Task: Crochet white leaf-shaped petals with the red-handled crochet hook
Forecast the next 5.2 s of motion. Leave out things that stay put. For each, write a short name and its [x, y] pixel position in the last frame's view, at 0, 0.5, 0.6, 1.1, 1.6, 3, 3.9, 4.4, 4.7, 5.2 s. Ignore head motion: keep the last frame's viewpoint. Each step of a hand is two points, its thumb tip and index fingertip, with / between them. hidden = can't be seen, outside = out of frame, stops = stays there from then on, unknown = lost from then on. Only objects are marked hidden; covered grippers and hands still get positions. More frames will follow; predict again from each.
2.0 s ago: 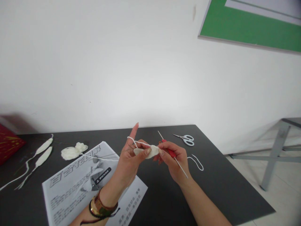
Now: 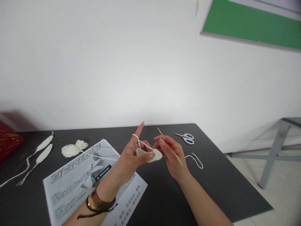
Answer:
red-handled crochet hook: [168, 146] [165, 147] [165, 147] [166, 150] [167, 146] [174, 145] [174, 144] [176, 141] stops
white crocheted petal with wire and working yarn: [151, 154] [160, 169] [160, 169] [159, 170] [157, 168] [154, 159] [154, 159] [156, 162] [155, 162] [156, 165]
left hand: [154, 153]/[142, 124] [164, 168]/[150, 133] [163, 168]/[151, 133] [164, 169]/[152, 134] [161, 167]/[153, 133] [158, 158]/[154, 131] [158, 157]/[156, 134] [159, 161]/[157, 135] [160, 160]/[158, 135] [161, 164]/[160, 139]
right hand: [161, 142]/[156, 141] [155, 155]/[165, 153] [155, 155]/[165, 152] [153, 162]/[165, 155] [156, 151]/[167, 150] [159, 150]/[172, 152] [157, 146]/[169, 151] [161, 140]/[172, 145] [162, 138]/[171, 143] [163, 137]/[172, 141]

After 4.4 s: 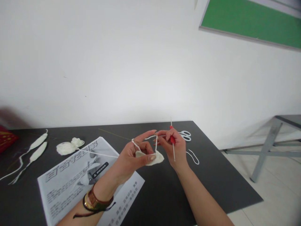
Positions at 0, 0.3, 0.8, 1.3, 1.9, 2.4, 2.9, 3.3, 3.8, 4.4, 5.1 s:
red-handled crochet hook: [173, 137] [172, 137] [172, 137] [172, 135] [180, 133] [197, 125] [182, 140] [180, 141] [179, 140] [177, 140] [162, 138]
white crocheted petal with wire and working yarn: [152, 158] [152, 157] [153, 161] [154, 164] [147, 148] [142, 142] [144, 145] [144, 145] [144, 145] [145, 145] [146, 148]
left hand: [156, 156]/[154, 132] [156, 155]/[154, 132] [157, 160]/[157, 135] [158, 162]/[158, 136] [150, 145]/[150, 139] [144, 140]/[145, 133] [146, 141]/[145, 135] [147, 142]/[146, 136] [146, 142]/[146, 137] [147, 142]/[146, 136] [144, 138]/[136, 122]
right hand: [158, 136]/[168, 141] [159, 134]/[168, 139] [160, 133]/[168, 137] [161, 133]/[168, 135] [189, 127]/[176, 122] [192, 123]/[186, 123] [180, 137]/[177, 136] [178, 137]/[174, 136] [178, 137]/[174, 137] [176, 136]/[172, 136] [154, 139]/[156, 136]

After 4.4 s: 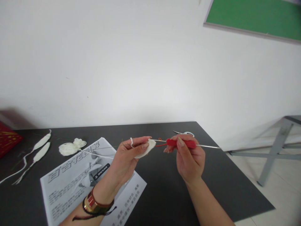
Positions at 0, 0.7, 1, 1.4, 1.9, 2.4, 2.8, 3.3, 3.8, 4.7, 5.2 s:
red-handled crochet hook: [181, 143] [164, 141] [178, 135] [179, 140] [189, 143] [174, 137] [170, 138] [171, 133] [168, 140] stops
white crocheted petal with wire and working yarn: [147, 148] [148, 151] [163, 148] [164, 163] [187, 180] [169, 175] [164, 171] [156, 152] [146, 143] [148, 147] [147, 145]
left hand: [149, 144]/[148, 139] [146, 140]/[138, 123] [110, 126]/[118, 121] [115, 129]/[111, 136] [105, 132]/[107, 131] [149, 126]/[164, 135] [119, 119]/[131, 104] [144, 144]/[151, 129] [148, 136]/[145, 121] [146, 138]/[138, 124] [151, 141]/[145, 123]
right hand: [180, 140]/[176, 139] [157, 142]/[159, 138] [173, 136]/[174, 132] [171, 146]/[173, 141] [187, 153]/[185, 146] [170, 147]/[168, 141] [165, 147]/[165, 143] [166, 135]/[167, 133] [158, 140]/[162, 137] stops

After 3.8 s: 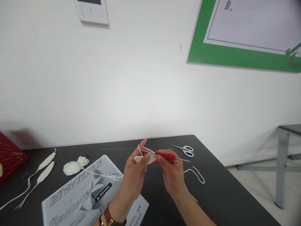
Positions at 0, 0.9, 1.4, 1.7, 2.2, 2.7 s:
white crocheted petal with wire and working yarn: [146, 159] [148, 163] [148, 161] [149, 166] [147, 166] [145, 170]
left hand: [148, 153]/[145, 139] [146, 154]/[139, 141] [151, 157]/[145, 140] [148, 159]/[148, 143] [141, 156]/[147, 143] [149, 157]/[152, 145]

